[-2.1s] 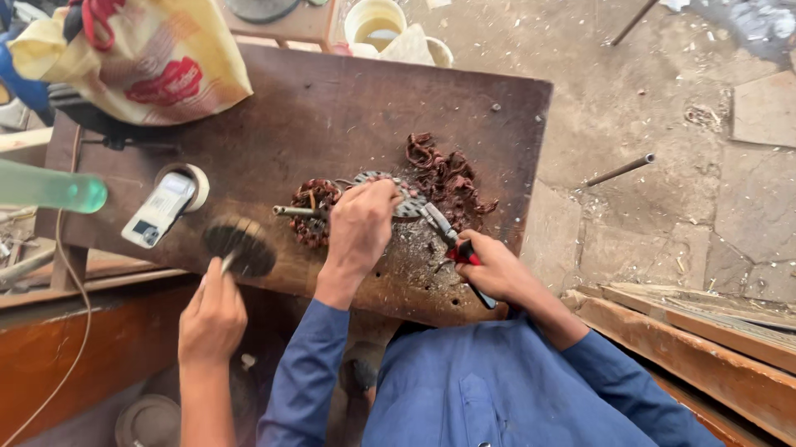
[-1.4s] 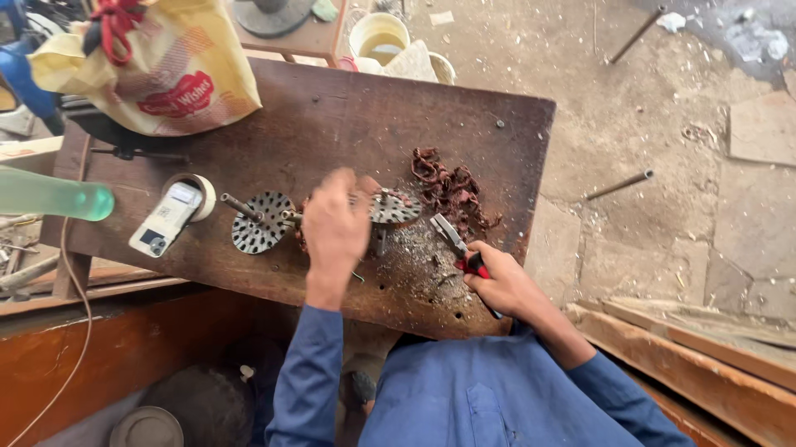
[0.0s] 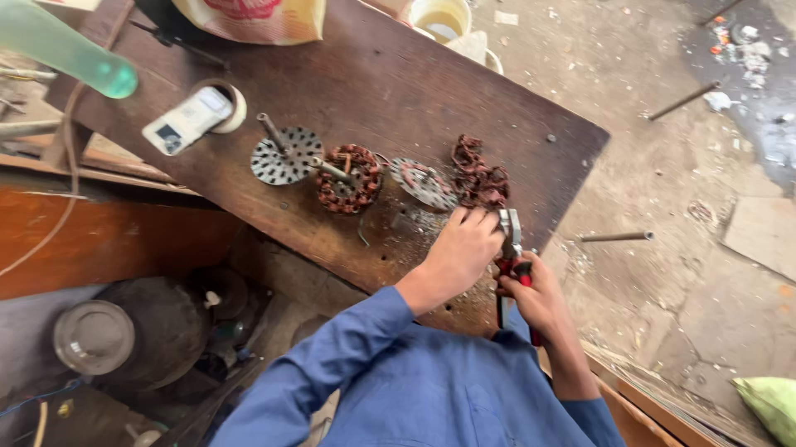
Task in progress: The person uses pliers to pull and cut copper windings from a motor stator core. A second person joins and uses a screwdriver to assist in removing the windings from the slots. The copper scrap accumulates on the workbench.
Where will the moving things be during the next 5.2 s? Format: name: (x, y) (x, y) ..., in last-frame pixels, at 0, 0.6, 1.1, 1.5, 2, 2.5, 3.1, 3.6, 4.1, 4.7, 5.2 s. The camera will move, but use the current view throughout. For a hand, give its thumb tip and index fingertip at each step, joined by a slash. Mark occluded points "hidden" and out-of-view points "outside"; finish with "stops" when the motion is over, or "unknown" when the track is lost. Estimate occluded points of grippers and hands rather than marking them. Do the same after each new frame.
red and black pliers: (514, 260) (503, 256) (485, 278) (489, 288) (500, 289) (493, 282) (492, 277) (481, 267) (503, 250) (468, 280) (471, 281)
partly stripped slotted stator core: (424, 184) (449, 206) (449, 208) (445, 215) (456, 221) (453, 224) (454, 215) (453, 218) (451, 211) (446, 215) (459, 209)
left hand: (491, 250)/(497, 241) (482, 221)/(466, 183) (431, 174)/(441, 159) (437, 186)/(434, 160) (448, 198)/(449, 189) (444, 206)/(444, 200) (442, 203)/(442, 202) (437, 196)/(436, 195) (441, 203)/(441, 203) (442, 200)/(441, 199) (446, 193)/(448, 193)
right hand: (504, 279)/(508, 264) (493, 270)/(496, 249) (481, 294)/(481, 294) (486, 299)/(479, 307) (495, 307)/(483, 303) (491, 291)/(481, 302) (485, 286)/(484, 298) (472, 269)/(461, 280) (499, 265)/(509, 274) (466, 283)/(458, 289) (475, 279)/(454, 278)

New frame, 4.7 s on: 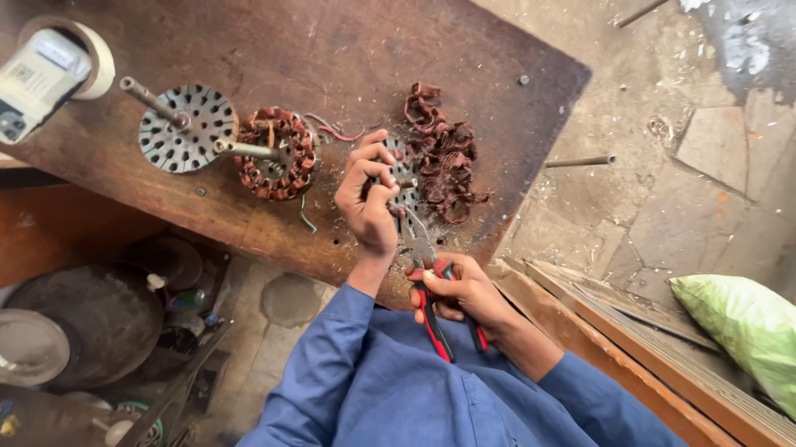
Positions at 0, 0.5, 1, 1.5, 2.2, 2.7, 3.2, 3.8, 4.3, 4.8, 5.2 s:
red and black pliers: (429, 269) (433, 273) (453, 262) (456, 241) (461, 247) (470, 208) (476, 207) (461, 187) (455, 216) (452, 245) (447, 243)
partly stripped slotted stator core: (398, 183) (408, 177) (403, 177) (398, 182) (408, 188) (402, 167) (405, 180) (393, 177) (396, 185) (398, 184) (391, 185)
left hand: (392, 187)/(390, 187) (396, 176)/(398, 177) (389, 175)/(386, 176) (383, 166)/(395, 163) (415, 187)/(408, 184) (402, 180)/(403, 176) (419, 180)/(399, 170) (406, 170)/(392, 160) (391, 119)/(392, 128) (385, 136)/(388, 122) (402, 142)/(388, 122)
right hand: (428, 275)/(419, 279) (437, 272)/(413, 268) (438, 266)/(439, 257) (450, 250)/(442, 243) (467, 252)/(442, 258) (476, 213)/(467, 233) (475, 226)/(474, 214) (482, 198)/(452, 165) (450, 234)/(460, 219) (445, 249)/(441, 262) (438, 259)/(444, 245)

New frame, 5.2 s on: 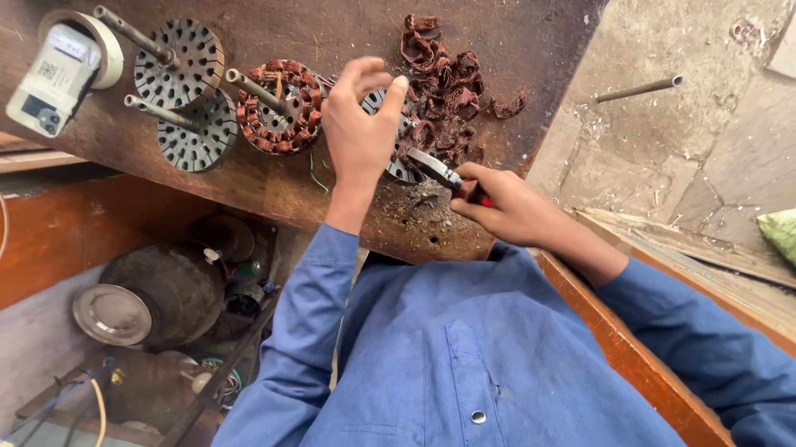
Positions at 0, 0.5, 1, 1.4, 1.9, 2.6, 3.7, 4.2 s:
red and black pliers: (463, 187) (459, 181) (450, 173) (470, 167) (457, 194) (472, 181) (459, 188) (517, 204)
partly stripped slotted stator core: (394, 134) (393, 130) (391, 123) (394, 126) (399, 138) (405, 144) (398, 137) (412, 148)
left hand: (398, 84)/(381, 65) (387, 82)/(378, 63) (388, 75)/(377, 58) (382, 79)/(377, 55) (381, 87)/(385, 82) (385, 98)/(387, 91) (373, 89)/(377, 80) (380, 98)/(380, 98)
right hand: (454, 206)/(461, 190) (460, 197)/(457, 146) (470, 195)/(446, 136) (457, 193)/(477, 172) (451, 200)/(452, 207) (461, 203)/(471, 189) (442, 199)/(448, 204) (539, 200)/(505, 214)

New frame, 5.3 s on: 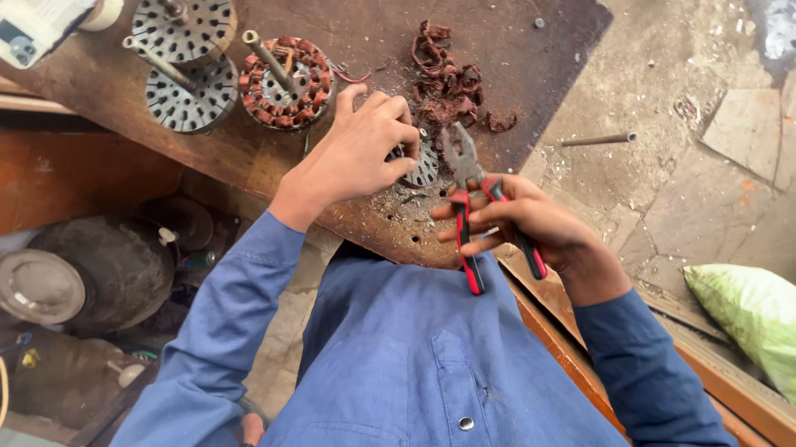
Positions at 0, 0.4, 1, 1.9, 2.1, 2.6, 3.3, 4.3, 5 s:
red and black pliers: (474, 189) (459, 214) (458, 216) (464, 211) (467, 214) (467, 208) (470, 213) (436, 230) (426, 212)
partly stripped slotted stator core: (412, 156) (416, 145) (418, 143) (426, 145) (434, 150) (401, 142) (395, 131) (401, 140) (397, 144)
left hand: (410, 168)/(403, 163) (413, 147)/(407, 141) (432, 113)/(435, 92) (426, 144)/(414, 141) (445, 119)/(443, 117) (396, 99)/(378, 74) (373, 107)/(381, 77) (364, 92)/(398, 99) (365, 96)/(398, 105)
right hand: (479, 215)/(456, 197) (472, 235)/(442, 223) (469, 233)/(441, 222) (467, 232)/(444, 217) (467, 236)/(450, 225) (471, 229)/(456, 214) (460, 227)/(461, 222) (422, 229)/(418, 242) (418, 212)/(408, 226)

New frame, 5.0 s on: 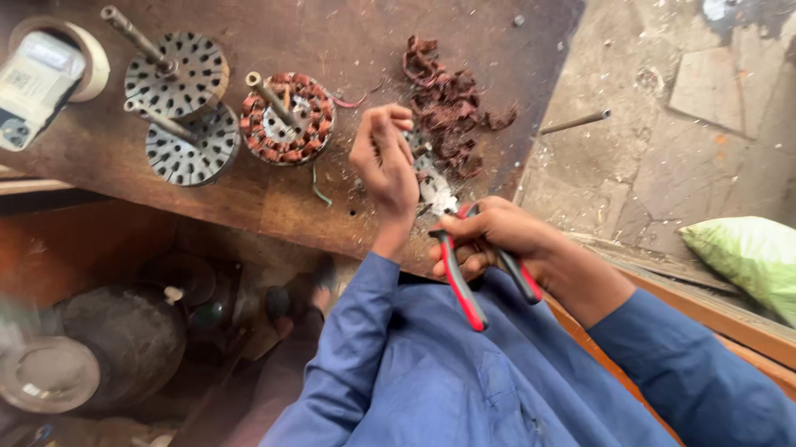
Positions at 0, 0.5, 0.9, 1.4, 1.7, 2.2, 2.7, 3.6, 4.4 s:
red and black pliers: (451, 221) (465, 214) (459, 226) (510, 183) (492, 180) (477, 195) (477, 177) (475, 197) (480, 183)
partly stripped slotted stator core: (417, 159) (418, 157) (422, 164) (426, 171) (424, 150) (408, 141) (418, 147) (412, 142) (415, 127)
left hand: (381, 117)/(411, 120) (390, 119)/(413, 125) (399, 131)/(421, 137) (405, 135)/(410, 123) (404, 115)/(398, 98) (381, 118)/(369, 91) (396, 109)/(383, 97) (396, 103)/(384, 74) (407, 109)/(406, 99)
right hand: (445, 222)/(435, 237) (451, 220)/(459, 226) (460, 222)/(446, 233) (499, 194)/(509, 174) (483, 196)/(476, 179) (474, 213)/(467, 182) (480, 199)/(458, 177) (489, 226)/(467, 164) (487, 185)/(470, 185)

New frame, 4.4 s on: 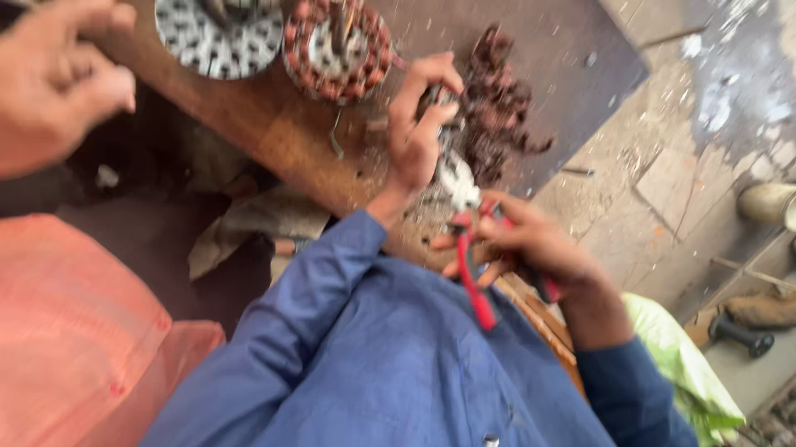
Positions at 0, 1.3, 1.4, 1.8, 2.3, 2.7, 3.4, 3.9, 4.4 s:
red and black pliers: (475, 215) (480, 218) (480, 199) (481, 212) (482, 199) (524, 226) (497, 197) (495, 223) (513, 212)
partly stripped slotted stator core: (444, 130) (451, 133) (452, 113) (459, 109) (456, 91) (465, 115) (452, 112) (445, 113) (464, 127)
left hand: (445, 108)/(450, 98) (454, 115)/(456, 109) (453, 113)/(454, 107) (460, 110)/(461, 105) (470, 90)/(473, 92) (467, 109)/(468, 112) (460, 100)/(470, 98) (461, 99)/(458, 57) (470, 126)/(482, 123)
right hand: (484, 221)/(463, 211) (468, 225)/(486, 189) (468, 225)/(477, 198) (475, 236)/(458, 233) (495, 230)/(468, 207) (533, 252)/(520, 252) (485, 221)/(476, 203) (498, 248)/(473, 229) (522, 221)/(489, 230)

